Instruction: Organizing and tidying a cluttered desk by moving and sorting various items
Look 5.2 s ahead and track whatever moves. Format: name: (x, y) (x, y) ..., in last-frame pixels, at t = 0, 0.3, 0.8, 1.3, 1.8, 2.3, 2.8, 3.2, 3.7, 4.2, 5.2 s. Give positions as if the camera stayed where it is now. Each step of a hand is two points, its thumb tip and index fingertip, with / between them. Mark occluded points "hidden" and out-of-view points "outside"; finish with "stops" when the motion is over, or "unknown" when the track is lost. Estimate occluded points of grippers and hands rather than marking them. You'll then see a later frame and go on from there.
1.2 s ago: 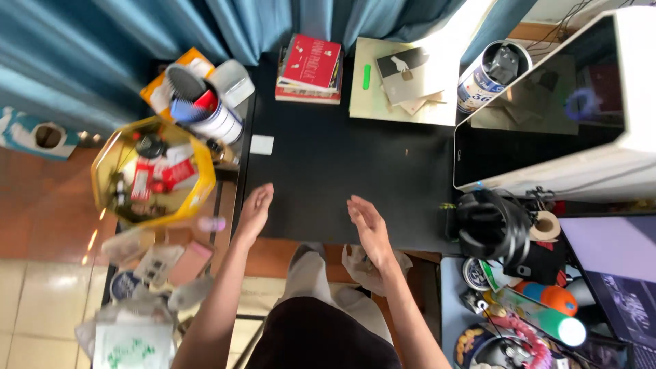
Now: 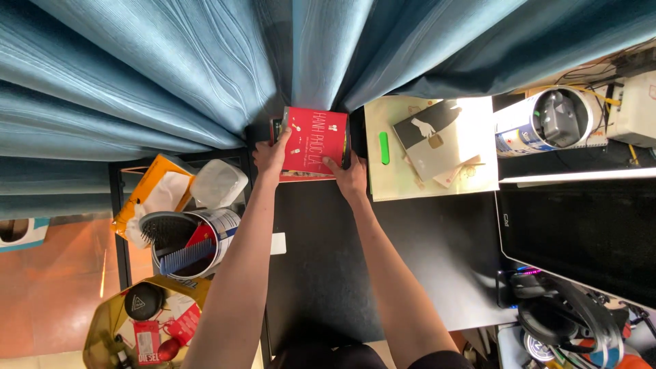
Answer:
stack of books with red cover: (313, 144) (314, 144) (310, 151) (303, 209) (337, 321) outside outside outside outside outside outside
left hand: (293, 127)/(265, 145) (291, 124)/(268, 141) (301, 135)/(276, 143) (301, 196)/(267, 196) (323, 296)/(299, 283) outside outside outside outside outside outside
right hand: (318, 158)/(344, 148) (321, 156)/(349, 152) (322, 156)/(347, 153) (325, 197)/(332, 199) (366, 275)/(363, 268) outside outside outside outside outside outside

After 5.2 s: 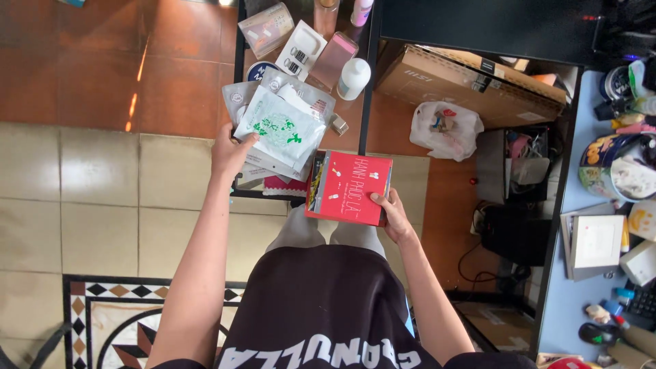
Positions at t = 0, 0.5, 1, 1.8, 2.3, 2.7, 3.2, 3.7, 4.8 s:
stack of books with red cover: (350, 188) (348, 186) (353, 194) (353, 179) (346, 176) (346, 178) (346, 177) (347, 176) (367, 181)
string of colorful beads: (251, 184) (214, 178) (214, 180) (215, 176) (215, 178) (237, 160) (295, 115) (295, 121) (327, 123)
left hand: (256, 133)/(234, 125) (249, 124)/(237, 115) (246, 128)/(232, 123) (246, 128)/(232, 122) (252, 130)/(235, 121) (251, 110)/(236, 97) (294, 93)/(287, 73) (293, 103)/(292, 81) (423, 197)/(427, 181)
right hand: (369, 191)/(377, 190) (365, 190)/(371, 193) (366, 206)/(369, 214) (356, 194)/(357, 203) (342, 189)/(334, 200) (332, 199)/(323, 212) (317, 193)/(313, 204) (341, 190)/(335, 196) (454, 205)/(443, 195)

